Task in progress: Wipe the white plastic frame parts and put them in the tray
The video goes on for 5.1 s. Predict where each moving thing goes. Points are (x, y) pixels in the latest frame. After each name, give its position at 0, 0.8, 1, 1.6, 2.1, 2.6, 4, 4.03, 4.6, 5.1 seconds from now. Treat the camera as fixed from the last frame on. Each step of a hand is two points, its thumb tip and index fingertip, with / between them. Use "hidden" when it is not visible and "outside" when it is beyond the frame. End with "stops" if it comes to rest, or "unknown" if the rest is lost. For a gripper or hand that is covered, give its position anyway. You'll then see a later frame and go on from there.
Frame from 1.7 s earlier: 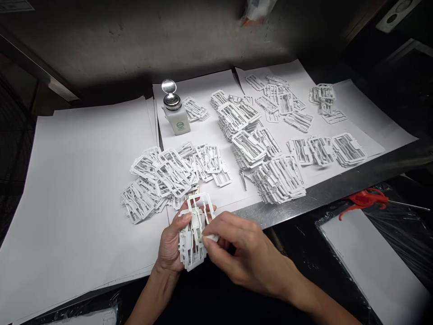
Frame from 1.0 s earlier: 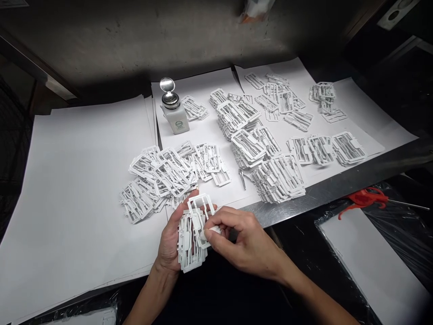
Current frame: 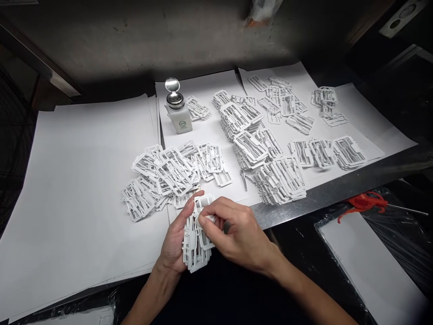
stack of white plastic frames: (197, 237) (201, 233) (201, 233) (201, 231) (203, 243) (214, 239) (209, 213) (209, 213) (204, 215) (203, 216)
small white wiping cloth: (209, 219) (231, 246) (238, 243) (245, 255) hidden hidden (238, 253) (237, 254) (232, 207) (234, 233)
left hand: (194, 204)/(201, 190) (196, 201)/(203, 189) (195, 203)/(201, 191) (198, 204)/(199, 201) (208, 208)/(212, 207) (224, 210)/(224, 202) (204, 189)/(206, 180) (204, 188)/(205, 179) (204, 190)/(203, 182) (202, 191)/(201, 183)
right hand: (205, 216)/(199, 218) (219, 223)/(223, 239) (223, 221)/(228, 237) (229, 230)/(242, 246) (233, 226)/(221, 219) (234, 239)/(222, 236) (220, 231)/(220, 234) (220, 232)/(219, 234) (233, 212)/(226, 198) (229, 222)/(229, 227)

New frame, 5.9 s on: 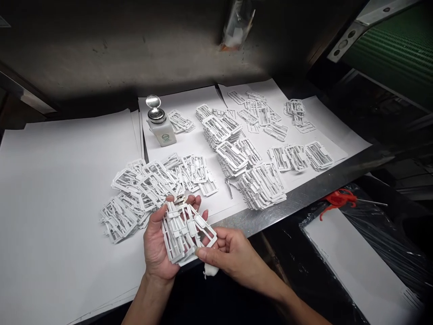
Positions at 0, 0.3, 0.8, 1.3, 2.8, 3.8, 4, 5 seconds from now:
stack of white plastic frames: (185, 232) (183, 234) (182, 235) (177, 242) (179, 243) (184, 240) (183, 241) (179, 244)
small white wiping cloth: (211, 269) (211, 264) (210, 260) (200, 275) (205, 233) (219, 225) (199, 224) (191, 233)
left hand: (168, 205)/(171, 200) (165, 211)/(167, 205) (170, 213)/(173, 204) (165, 217)/(170, 210) (175, 216)/(178, 211) (177, 214)/(179, 208) (177, 214)/(179, 208) (177, 218)/(178, 213)
right hand: (199, 254)/(206, 254) (199, 246)/(207, 254) (204, 239)/(208, 255) (190, 255)/(199, 265) (206, 237)/(197, 233) (218, 232)/(210, 223) (203, 233)/(194, 224) (194, 236)/(185, 233)

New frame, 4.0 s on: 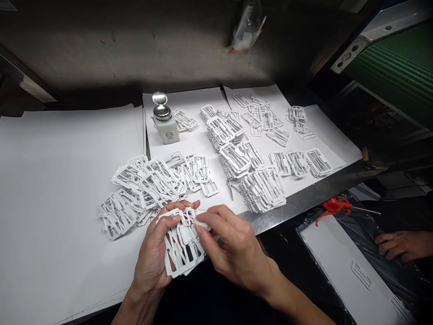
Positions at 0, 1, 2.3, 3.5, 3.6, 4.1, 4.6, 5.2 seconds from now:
stack of white plastic frames: (185, 241) (181, 244) (178, 244) (179, 249) (174, 257) outside outside outside
small white wiping cloth: (203, 224) (194, 233) (199, 251) (227, 259) (206, 291) outside hidden hidden
left hand: (180, 214)/(182, 207) (179, 217)/(181, 212) (177, 217)/(180, 208) (172, 221)/(178, 213) (166, 227)/(170, 214) outside outside outside
right hand: (207, 233)/(197, 224) (198, 236)/(188, 233) (201, 256)/(190, 254) (210, 245)/(210, 239) (189, 277)/(188, 259) outside outside outside

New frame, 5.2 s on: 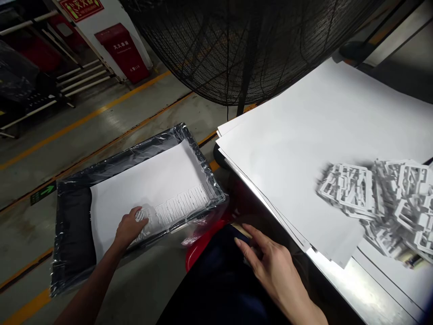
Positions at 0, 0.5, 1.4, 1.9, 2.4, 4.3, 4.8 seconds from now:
stack of white plastic frames: (141, 223) (142, 222) (145, 220) (133, 226) (132, 228) (101, 249) (101, 249)
left hand: (148, 217)/(141, 209) (147, 211)/(143, 210) (152, 214)/(148, 212) (142, 216)/(131, 216) (140, 218)/(133, 220) (104, 238)/(99, 234) (103, 239)/(98, 236)

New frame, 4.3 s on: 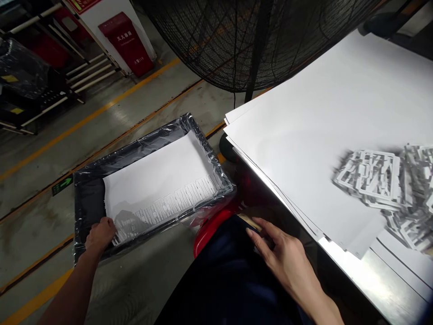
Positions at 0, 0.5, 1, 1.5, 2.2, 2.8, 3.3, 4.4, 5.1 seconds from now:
stack of white plastic frames: (116, 233) (116, 233) (118, 232) (121, 231) (131, 226) (131, 226) (131, 226) hidden hidden
right hand: (252, 230)/(251, 218) (252, 232)/(251, 219) (249, 231)/(249, 219) (250, 233)/(250, 222) (250, 234)/(250, 223) (251, 234)/(250, 224) (254, 235)/(252, 224) (272, 244)/(264, 237) unknown

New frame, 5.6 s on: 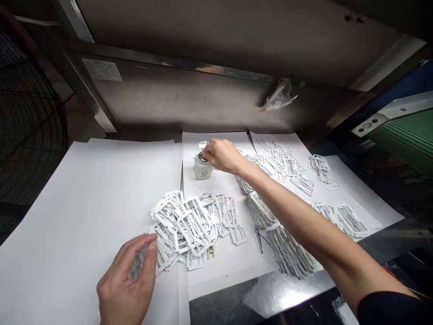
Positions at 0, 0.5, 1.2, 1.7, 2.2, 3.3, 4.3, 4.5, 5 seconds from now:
small white wiping cloth: (205, 154) (207, 153) (205, 157) (207, 150) (212, 158) (191, 297) (200, 319) (216, 309) (212, 321)
white plastic frame: (196, 226) (196, 226) (178, 260) (168, 292) (176, 291) (195, 297) (200, 283) (201, 286) (200, 279)
left hand: (154, 245)/(157, 238) (179, 236)/(174, 221) (168, 234)/(168, 244) (162, 261)/(177, 257) (169, 260)/(189, 250) (186, 263)/(199, 260) (191, 258)/(207, 254) (192, 257)/(211, 253) (187, 254)/(204, 244)
right hand: (208, 153)/(206, 157) (211, 152)/(211, 155) (212, 154)/(209, 158) (211, 149)/(210, 152) (217, 157)/(214, 160) (198, 300)/(190, 297) outside (215, 315)/(206, 314) outside

